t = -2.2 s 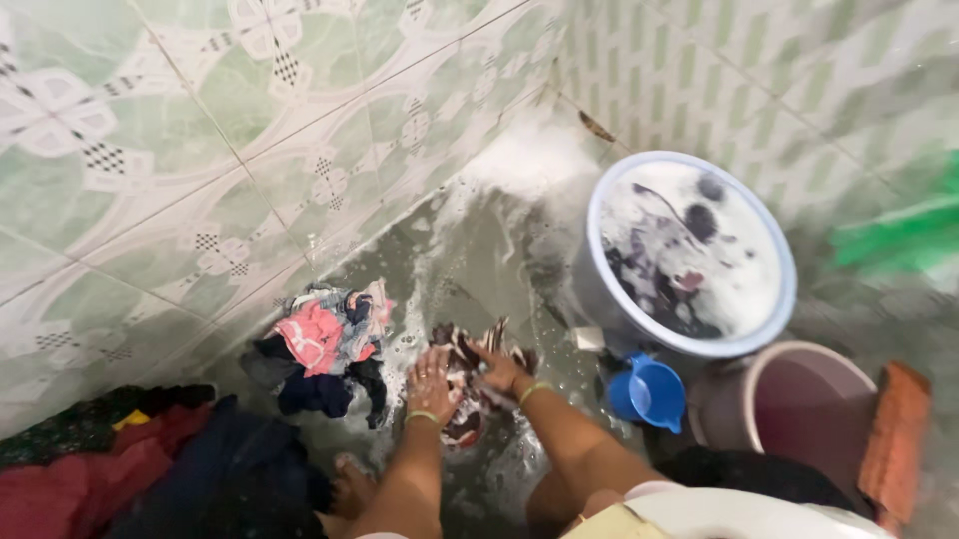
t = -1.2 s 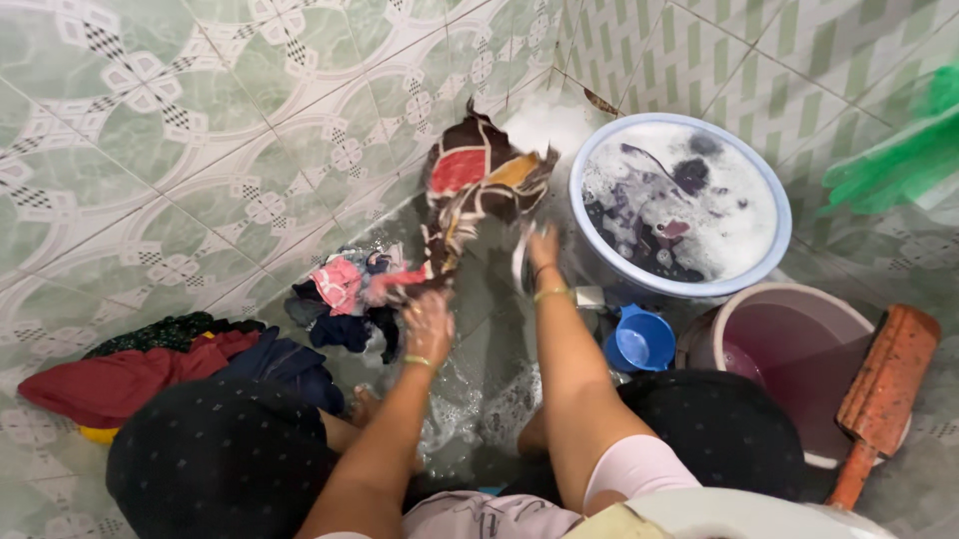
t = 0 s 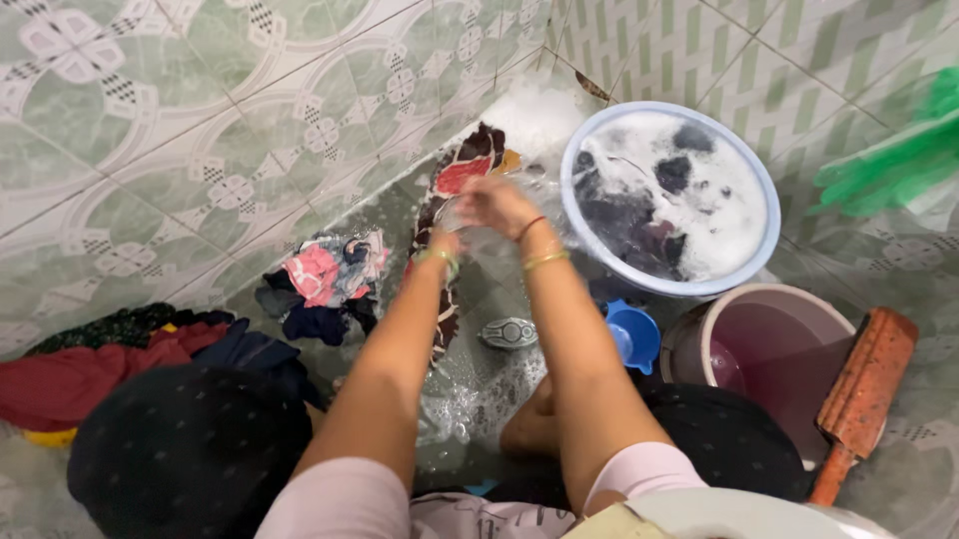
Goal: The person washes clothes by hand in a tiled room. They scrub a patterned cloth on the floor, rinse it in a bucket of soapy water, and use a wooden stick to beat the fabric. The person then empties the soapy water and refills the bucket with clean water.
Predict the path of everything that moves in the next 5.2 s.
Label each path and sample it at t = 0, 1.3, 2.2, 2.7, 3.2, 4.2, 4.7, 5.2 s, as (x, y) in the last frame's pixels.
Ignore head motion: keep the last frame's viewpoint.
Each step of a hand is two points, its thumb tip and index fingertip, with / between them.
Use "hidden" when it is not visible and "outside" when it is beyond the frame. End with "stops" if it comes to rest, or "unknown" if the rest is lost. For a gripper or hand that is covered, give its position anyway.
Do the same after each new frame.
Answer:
brown, red and yellow patterned cloth: (454, 210) (459, 212) (447, 240) (447, 231) (449, 240) (462, 244) (454, 261) (454, 254)
oval grey scrub brush: (509, 332) (481, 294) (463, 213) (466, 202) (469, 191) (503, 236) hidden hidden
left hand: (469, 219)/(472, 214) (452, 300)/(440, 270) (446, 414)/(469, 364) (449, 414)/(467, 362) (455, 413)/(467, 358) (447, 352)/(443, 342) (441, 374)/(439, 365) (440, 373)/(435, 362)
right hand: (479, 183)/(474, 192) (472, 308)/(489, 283) (453, 250)/(444, 231) (426, 258)/(416, 242) (466, 186)/(473, 176) (492, 247)/(504, 229) (448, 291)/(446, 273) (443, 271)/(426, 259)

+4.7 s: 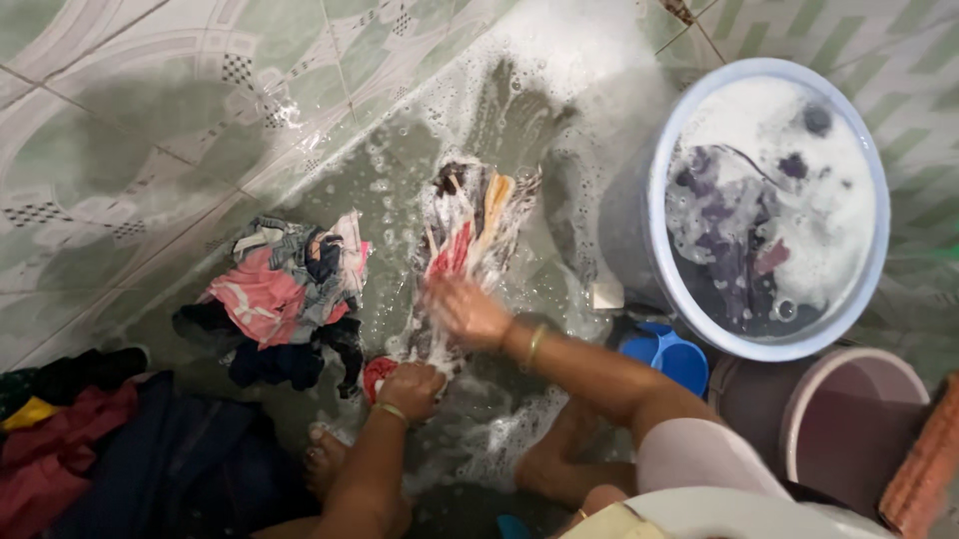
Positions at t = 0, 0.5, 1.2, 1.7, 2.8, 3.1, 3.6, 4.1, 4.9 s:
brown, red and yellow patterned cloth: (462, 247) (463, 236) (459, 241) (470, 232) (457, 289) (434, 299) (424, 284) (440, 262) (466, 253)
oval grey scrub brush: hidden hidden hidden (547, 273) (547, 294) stops
orange wooden washing paddle: (929, 472) (929, 472) (929, 472) (929, 472) (926, 450) outside (491, 230) (814, 42) (886, 105)
left hand: (438, 394)/(437, 384) (437, 394)/(432, 382) (441, 391)/(435, 373) (447, 370)/(440, 352) (457, 285)/(440, 255) (437, 332)/(403, 306) (424, 317)/(368, 289) (465, 286)/(474, 261) (442, 378)/(399, 305)
right hand: (451, 289)/(450, 260) (448, 264)/(426, 248) (459, 141)/(464, 120) (529, 267)/(558, 237) (888, 520)/(904, 537) outside (497, 320)/(508, 308) (612, 277)/(587, 264) (636, 252)/(606, 234)

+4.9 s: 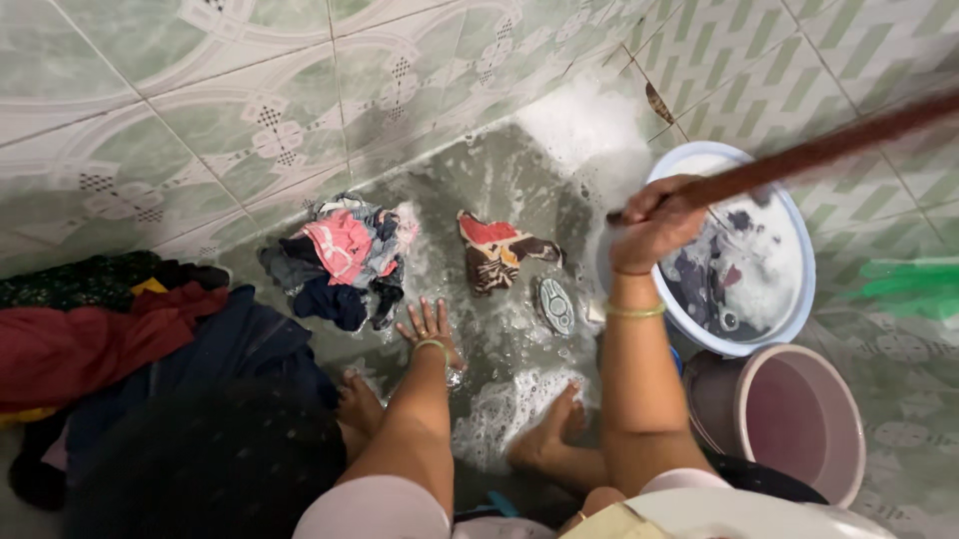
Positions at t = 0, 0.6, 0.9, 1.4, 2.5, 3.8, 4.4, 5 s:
brown, red and yellow patterned cloth: (502, 252) (502, 252) (502, 252) (502, 252) (502, 252) (500, 196) (475, 160) (475, 160)
orange wooden washing paddle: (802, 156) (789, 125) (486, 279) (790, 291) (561, 250) (802, 260) (785, 231) (545, 237)
bundle of pink, grey and navy clothes: (342, 260) (342, 260) (342, 260) (342, 260) (342, 260) (342, 260) (411, 259) (475, 263)
left hand: (465, 369)/(437, 299) (462, 367)/(433, 297) (462, 369)/(435, 297) (466, 367)/(438, 296) (477, 366)/(457, 295) (497, 197)/(476, 169) (416, 256)/(364, 249) (427, 280)/(387, 268)
right hand: (674, 213)/(650, 209) (634, 214)/(616, 216) (497, 311)/(508, 315) (614, 257)/(598, 248) (579, 305)/(590, 315) (808, 340)/(808, 363) (799, 321)/(794, 342) (547, 291)/(546, 277)

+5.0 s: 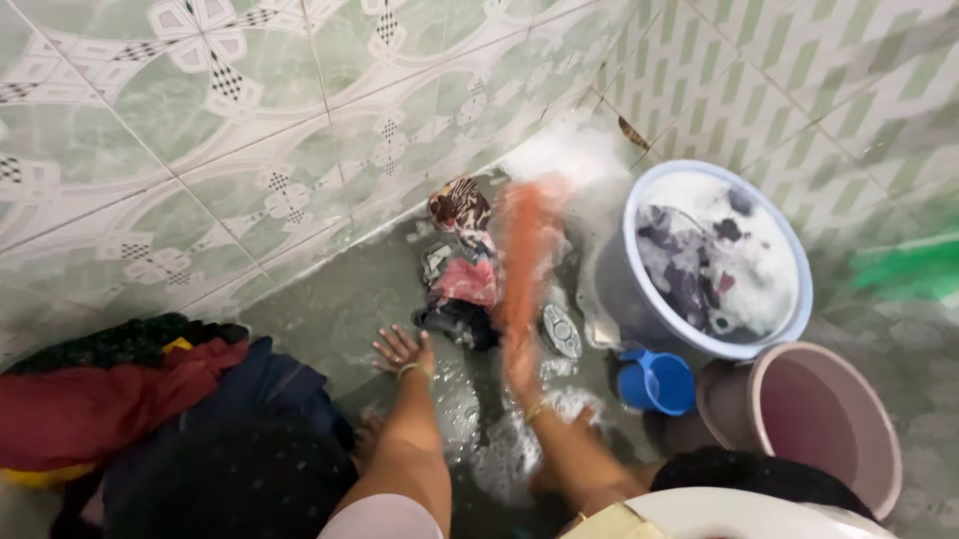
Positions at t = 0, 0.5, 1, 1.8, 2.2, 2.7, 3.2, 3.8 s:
orange wooden washing paddle: (523, 269) (829, 218) (472, 323) stops
purple garment: (685, 269) (685, 269) (685, 269) (679, 268) (725, 206) (337, 225) (286, 311) (286, 311)
right hand: (529, 317)/(528, 306) (713, 222)/(683, 202) (578, 273)/(586, 263) (681, 281)/(683, 280) (774, 165)/(761, 159) (389, 224)/(364, 166) (716, 260)/(730, 269) (643, 228)/(636, 226)

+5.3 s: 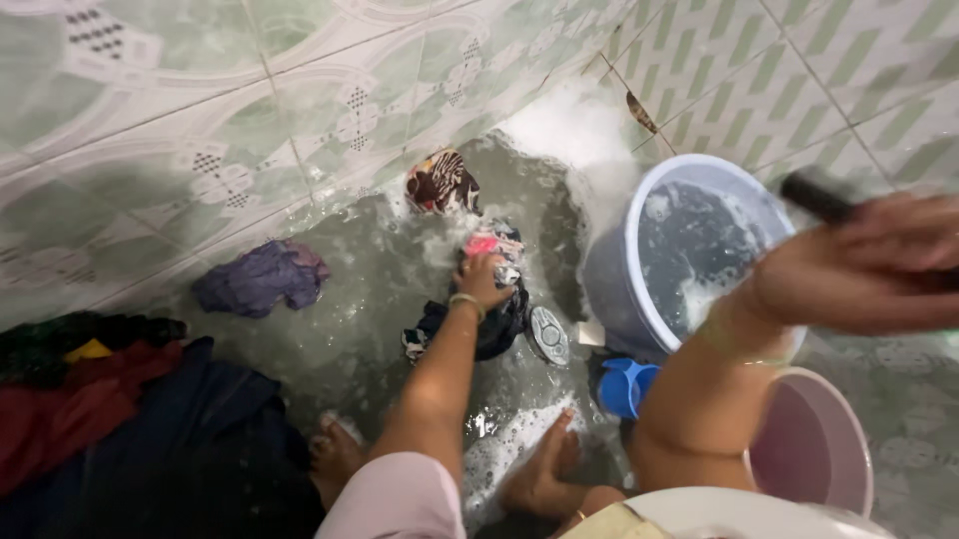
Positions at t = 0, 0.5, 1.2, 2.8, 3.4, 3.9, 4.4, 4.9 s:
orange wooden washing paddle: (884, 232) (865, 141) (596, 150) (865, 136) (597, 157) (480, 299) (757, 336) outside
bundle of pink, grey and navy clothes: (479, 296) (468, 274) (485, 271) (492, 263) stops
left hand: (507, 282)/(495, 256) (421, 314)/(422, 292) (469, 278)/(468, 247) (438, 375)/(390, 312) (436, 375)/(390, 312) (446, 371)/(401, 307) (464, 344)/(430, 278) (453, 330)/(429, 299)
right hand: (874, 298)/(817, 260) (785, 202)/(808, 161) (560, 264)/(553, 263) (795, 189)/(776, 144) (572, 253)/(559, 269) (504, 325)/(497, 331) (788, 399)/(812, 397) outside

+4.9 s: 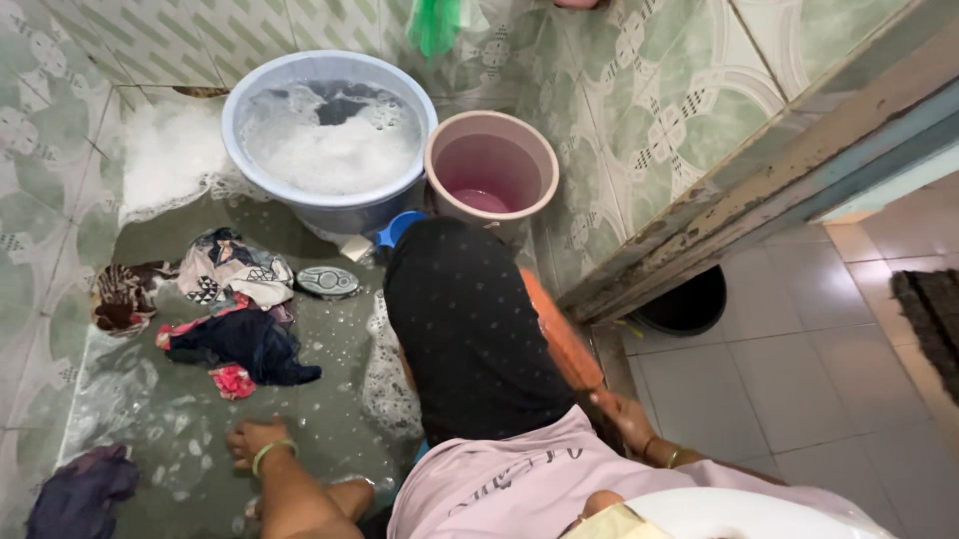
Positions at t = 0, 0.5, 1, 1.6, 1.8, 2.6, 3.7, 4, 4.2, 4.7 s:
orange wooden washing paddle: (565, 341) (522, 303) hidden hidden hidden hidden hidden hidden hidden hidden
bundle of pink, grey and navy clothes: (237, 314) (237, 314) (214, 343) (237, 340) (237, 347) (316, 150) (322, 139) (329, 142) (362, 147) (334, 169)
left hand: (279, 406)/(234, 415) (258, 376)/(214, 369) (242, 331)/(175, 360) (267, 323)/(231, 324) (238, 321)/(208, 326) (269, 121)/(224, 92) (334, 172)/(325, 160) (374, 182)/(374, 169) (367, 179)/(370, 166) (309, 147)/(309, 129)
right hand: (592, 392)/(589, 398) (496, 243)/(495, 228) (359, 219)/(361, 210) (378, 236)/(385, 231) (373, 226)/(377, 223) (372, 215)/(372, 214) (339, 198)/(329, 156) (342, 215)/(327, 183) (367, 205)/(353, 182) (377, 151)/(366, 115)

